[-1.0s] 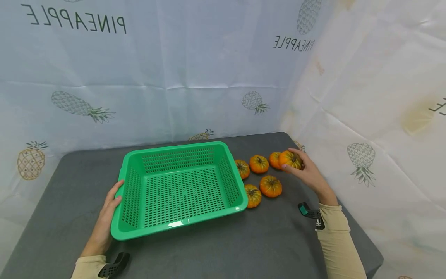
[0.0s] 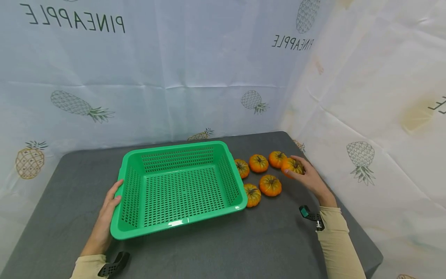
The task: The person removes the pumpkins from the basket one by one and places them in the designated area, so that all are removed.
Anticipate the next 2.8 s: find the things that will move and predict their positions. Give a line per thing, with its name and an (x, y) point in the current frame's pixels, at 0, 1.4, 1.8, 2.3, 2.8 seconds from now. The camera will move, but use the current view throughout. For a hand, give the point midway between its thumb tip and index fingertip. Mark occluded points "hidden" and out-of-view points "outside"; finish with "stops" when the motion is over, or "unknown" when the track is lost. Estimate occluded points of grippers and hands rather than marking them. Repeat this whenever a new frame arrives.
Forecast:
small orange pumpkin: (292, 168) (292, 175) (290, 177) stops
right hand: (290, 164) (289, 172) stops

